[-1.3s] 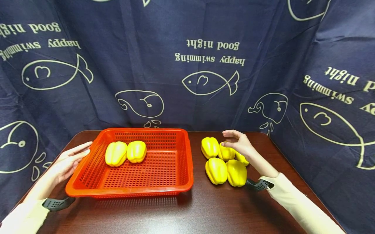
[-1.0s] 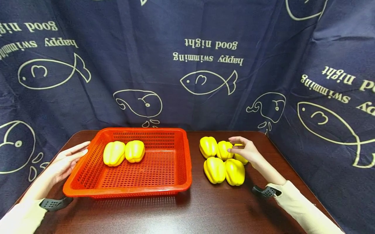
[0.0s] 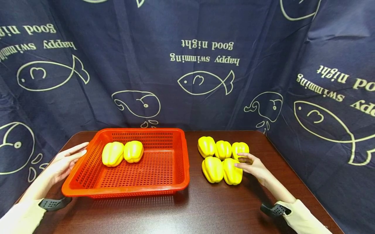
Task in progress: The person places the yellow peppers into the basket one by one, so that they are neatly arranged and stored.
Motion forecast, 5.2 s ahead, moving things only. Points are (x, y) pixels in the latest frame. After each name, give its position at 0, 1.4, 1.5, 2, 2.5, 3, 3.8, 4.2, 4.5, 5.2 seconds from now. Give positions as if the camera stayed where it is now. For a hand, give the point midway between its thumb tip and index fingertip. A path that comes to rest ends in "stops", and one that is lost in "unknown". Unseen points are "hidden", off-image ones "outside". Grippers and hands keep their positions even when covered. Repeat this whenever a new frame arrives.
yellow bell pepper: (232, 172) (231, 172) (231, 172) (233, 173) (233, 169) (231, 160) (205, 151) (193, 148) (184, 145) (163, 143)
right hand: (237, 160) (235, 168) (235, 169) (236, 168) (238, 165) (236, 156) (210, 148) (200, 143) (191, 139) (168, 138)

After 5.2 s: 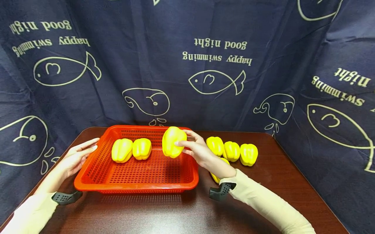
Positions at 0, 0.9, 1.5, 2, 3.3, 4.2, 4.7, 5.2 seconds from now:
yellow bell pepper: (173, 142) (165, 140) (159, 144) (159, 146) (159, 150) stops
right hand: (178, 137) (168, 135) (161, 138) (159, 140) (160, 146) (164, 143) (166, 137) (172, 139)

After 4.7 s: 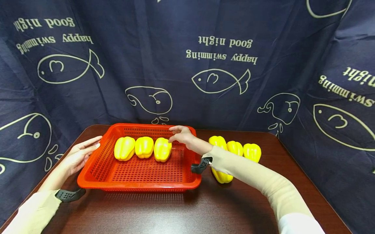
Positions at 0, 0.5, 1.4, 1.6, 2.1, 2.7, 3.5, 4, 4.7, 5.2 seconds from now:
right hand: (168, 137) (174, 139) (199, 138) (206, 138) (226, 133) (245, 139) (258, 146) (257, 147) (255, 148) (254, 149)

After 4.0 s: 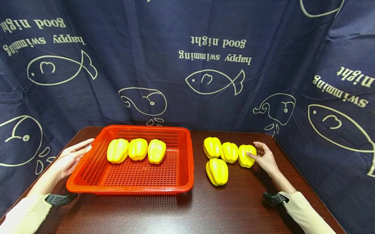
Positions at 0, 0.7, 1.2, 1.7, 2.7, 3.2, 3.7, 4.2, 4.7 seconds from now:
yellow bell pepper: (247, 156) (247, 156) (247, 157) (249, 158) (249, 157) (242, 152) (228, 148) (210, 146) (192, 143)
right hand: (252, 148) (250, 149) (249, 151) (252, 153) (253, 151) (246, 146) (233, 141) (215, 140) (198, 137)

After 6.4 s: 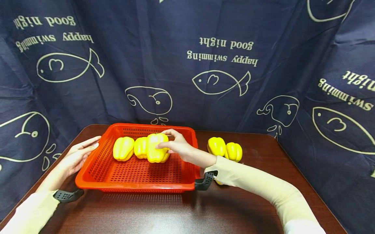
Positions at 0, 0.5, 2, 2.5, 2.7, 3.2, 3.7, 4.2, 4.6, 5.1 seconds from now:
yellow bell pepper: (157, 148) (142, 153) (122, 163) (118, 167) (117, 169) stops
right hand: (158, 140) (143, 145) (124, 156) (120, 161) (118, 162) (119, 161) (123, 154) (133, 149) (144, 142) (158, 140)

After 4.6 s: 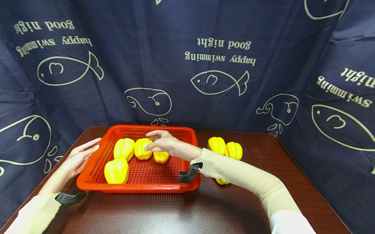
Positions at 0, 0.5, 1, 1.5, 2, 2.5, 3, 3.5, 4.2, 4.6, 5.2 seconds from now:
yellow bell pepper: (222, 181) (222, 181) (222, 181) (222, 181) (222, 181) (222, 181) (222, 181) (222, 181) (227, 171) stops
right hand: (144, 143) (158, 141) (176, 136) (194, 135) (211, 139) (221, 148) (226, 156) (228, 161) (225, 165) (223, 166) (222, 166)

